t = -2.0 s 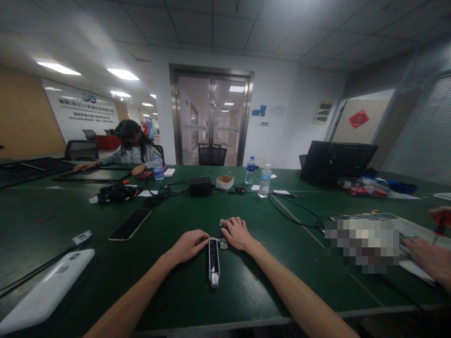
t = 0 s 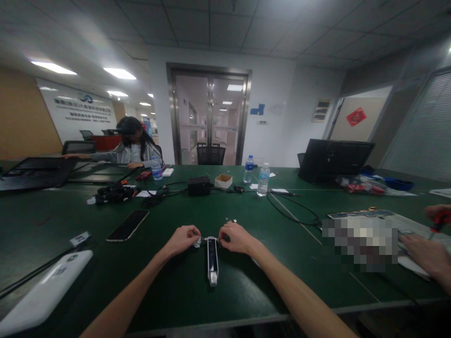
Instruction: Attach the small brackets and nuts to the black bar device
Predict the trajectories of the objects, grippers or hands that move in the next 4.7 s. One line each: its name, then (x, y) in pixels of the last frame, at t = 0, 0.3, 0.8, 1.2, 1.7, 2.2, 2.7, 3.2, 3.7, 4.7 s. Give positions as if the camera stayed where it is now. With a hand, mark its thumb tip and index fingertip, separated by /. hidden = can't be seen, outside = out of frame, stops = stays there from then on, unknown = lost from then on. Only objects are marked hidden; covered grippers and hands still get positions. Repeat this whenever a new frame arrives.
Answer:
small silver nut: (235, 221) (235, 221) (235, 221) (235, 221) (234, 221) (218, 233) (217, 237) hidden hidden hidden
right hand: (222, 241)/(221, 241) (221, 241)/(222, 241) (220, 238)/(221, 237) (243, 220)/(242, 221) (235, 223)/(235, 223) (221, 231)/(218, 234) (223, 238)/(218, 239) (219, 240)/(217, 239) (219, 239)/(218, 239) (244, 232)/(241, 229)

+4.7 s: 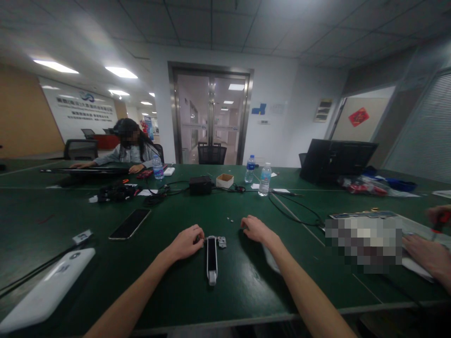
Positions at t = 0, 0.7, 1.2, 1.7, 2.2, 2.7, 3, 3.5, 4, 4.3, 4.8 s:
small silver nut: (242, 231) (226, 228) (212, 236) (211, 235) (202, 237) hidden hidden hidden hidden hidden hidden
small silver nut: (232, 221) (232, 221) (232, 221) (232, 221) (232, 221) (232, 221) (232, 221) (232, 221) (231, 222) (231, 222) (225, 230)
right hand: (246, 231)/(242, 229) (229, 228)/(225, 229) (214, 236)/(213, 235) (213, 236)/(214, 235) (226, 237)/(225, 236) (221, 241)/(221, 240) (221, 240)/(221, 240) (222, 240)/(222, 239) (231, 226)/(232, 222) (232, 224)/(231, 222) (226, 231)/(225, 230)

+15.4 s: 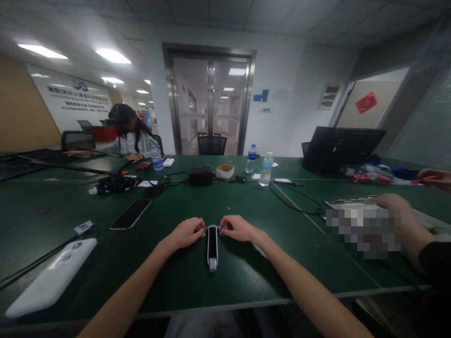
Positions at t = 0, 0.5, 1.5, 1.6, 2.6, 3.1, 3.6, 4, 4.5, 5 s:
small silver nut: (228, 208) (228, 208) (228, 208) (228, 208) (228, 208) (228, 208) (228, 208) (228, 208) (230, 220) (211, 223)
right hand: (223, 231)/(222, 229) (224, 229)/(222, 229) (221, 230)/(222, 228) (221, 230)/(222, 228) (222, 228)/(222, 226) (223, 227)/(223, 227) (230, 216)/(230, 210) (230, 213)/(227, 209) (231, 219)/(231, 220) (213, 225)/(211, 223)

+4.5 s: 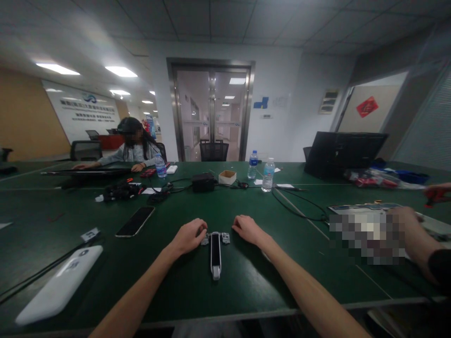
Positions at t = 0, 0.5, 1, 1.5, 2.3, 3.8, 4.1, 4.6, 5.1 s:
small silver nut: (233, 226) (214, 229) (214, 231) (206, 234) hidden hidden hidden hidden hidden
right hand: (234, 226)/(235, 227) (217, 232)/(215, 230) (216, 230)/(216, 227) (226, 235)/(226, 235) stops

